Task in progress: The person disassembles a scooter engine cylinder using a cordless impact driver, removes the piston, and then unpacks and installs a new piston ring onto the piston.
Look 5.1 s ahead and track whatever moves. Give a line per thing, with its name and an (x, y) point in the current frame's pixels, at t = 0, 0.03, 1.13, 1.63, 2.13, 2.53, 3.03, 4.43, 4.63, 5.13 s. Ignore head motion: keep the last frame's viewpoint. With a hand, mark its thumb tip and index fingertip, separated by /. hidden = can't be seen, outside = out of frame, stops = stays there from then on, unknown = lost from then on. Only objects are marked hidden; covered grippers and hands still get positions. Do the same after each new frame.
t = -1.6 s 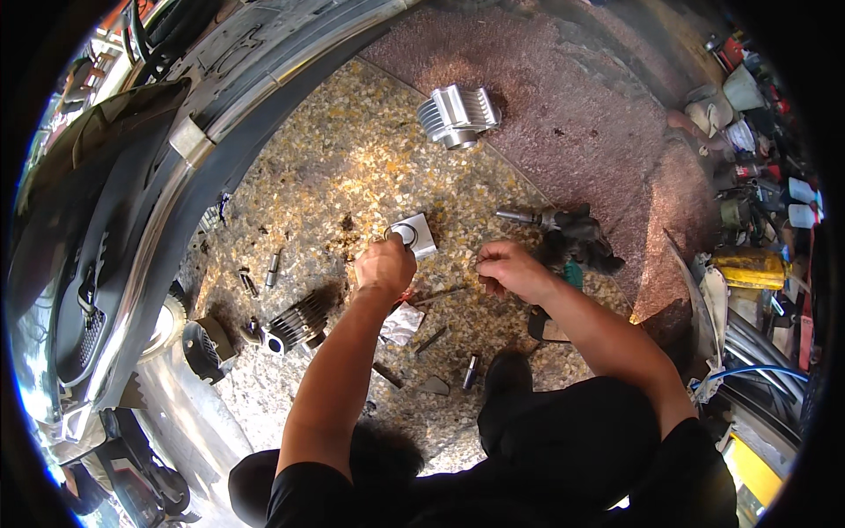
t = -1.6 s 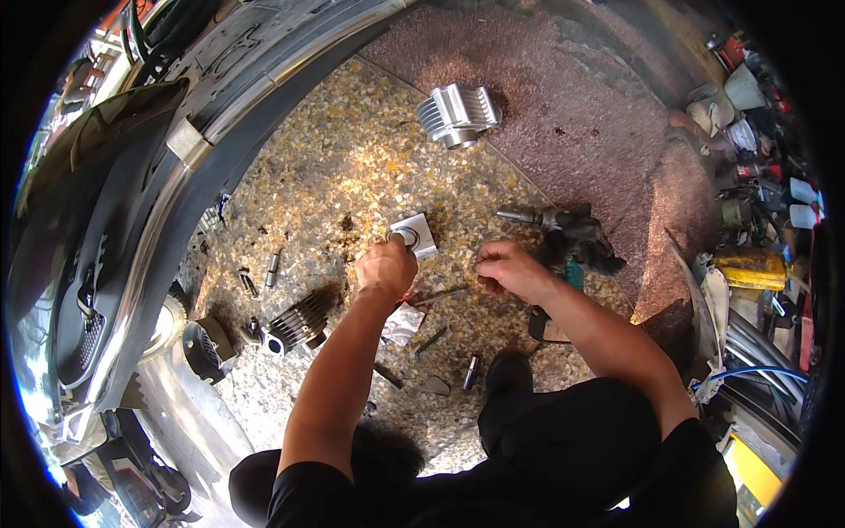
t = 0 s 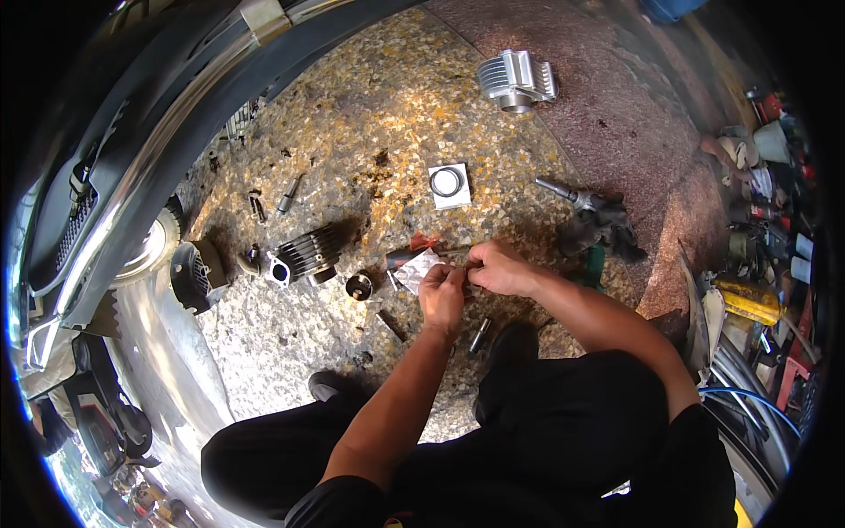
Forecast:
crumpled white paper wrapper: (419, 269) (418, 270) (501, 214) stops
silver finned engine cylinder: (516, 81) (516, 81) (516, 81) (516, 81) (516, 81) (516, 81) (516, 81) (515, 138) (514, 179) (455, 213)
left hand: (461, 267)/(462, 272) (457, 270)/(458, 274) (437, 263)/(439, 268) (445, 261)/(438, 264) (463, 246)/(459, 250) (470, 249)/(468, 250) (473, 255)/(472, 254) (482, 236)/(445, 195) (511, 255)/(473, 185) (453, 250)/(447, 209)
right hand: (471, 277)/(471, 272) (469, 279)/(469, 274) (517, 217)/(518, 216) (513, 211)/(517, 212) (479, 246)/(474, 249) (477, 252)/(475, 254) (509, 215)/(511, 219) (534, 146)/(535, 56) (551, 191)/(524, 63) (476, 170)/(475, 72)

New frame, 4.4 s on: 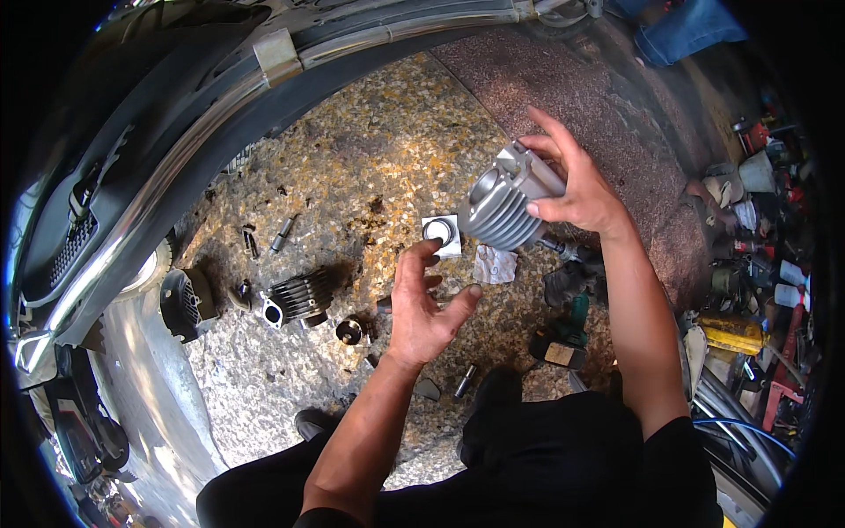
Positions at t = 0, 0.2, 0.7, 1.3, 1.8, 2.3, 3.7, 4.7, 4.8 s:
silver finned engine cylinder: (510, 198) (508, 245) (453, 282) (399, 265) (394, 229) (434, 156) (439, 168) stops
silver piston: hidden hidden hidden hidden (515, 238) (554, 221) (456, 260) (405, 274) (404, 273)
left hand: (473, 292)/(439, 251) (501, 313)/(468, 247) (448, 311)/(444, 271) (377, 295)/(395, 246) (389, 242)/(387, 222) (430, 168)/(424, 167) (449, 273)/(446, 240) (403, 285)/(395, 250) (402, 283)/(394, 249)
right hand: (528, 208)/(534, 113) (544, 263)/(526, 126) (477, 244)/(479, 137) (460, 321)/(442, 286) (517, 260)/(505, 244) (564, 225)/(558, 227) (485, 266)/(466, 263) (490, 259)/(489, 250) (490, 257)/(491, 250)

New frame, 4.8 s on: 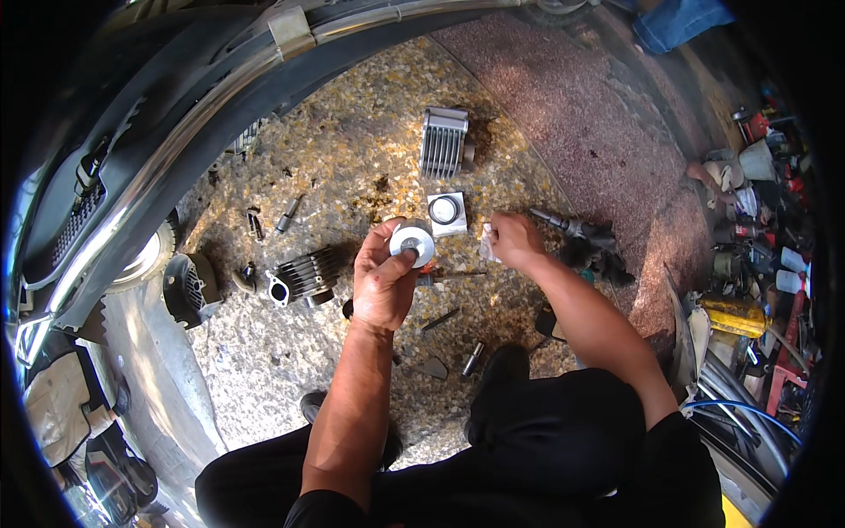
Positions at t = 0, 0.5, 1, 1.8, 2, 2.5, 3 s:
silver piston: (412, 246) (403, 231) (400, 227) (425, 241) (426, 235) (434, 238) (438, 238)
small wire circlip: hidden (475, 227) (441, 227) (459, 232) (456, 234) (456, 224) (467, 209)
left hand: (411, 256)/(402, 222) (398, 245)/(394, 213) (388, 239)/(389, 209) (433, 258)/(423, 227) (429, 249)/(418, 220) (403, 235)/(423, 218) (434, 251)/(427, 220)
right hand: (495, 235)/(496, 228) (479, 229)/(484, 227) (459, 232)/(462, 234) (465, 231)/(466, 230) (464, 233)/(464, 229) (464, 225)/(462, 224) (473, 208)/(468, 209)

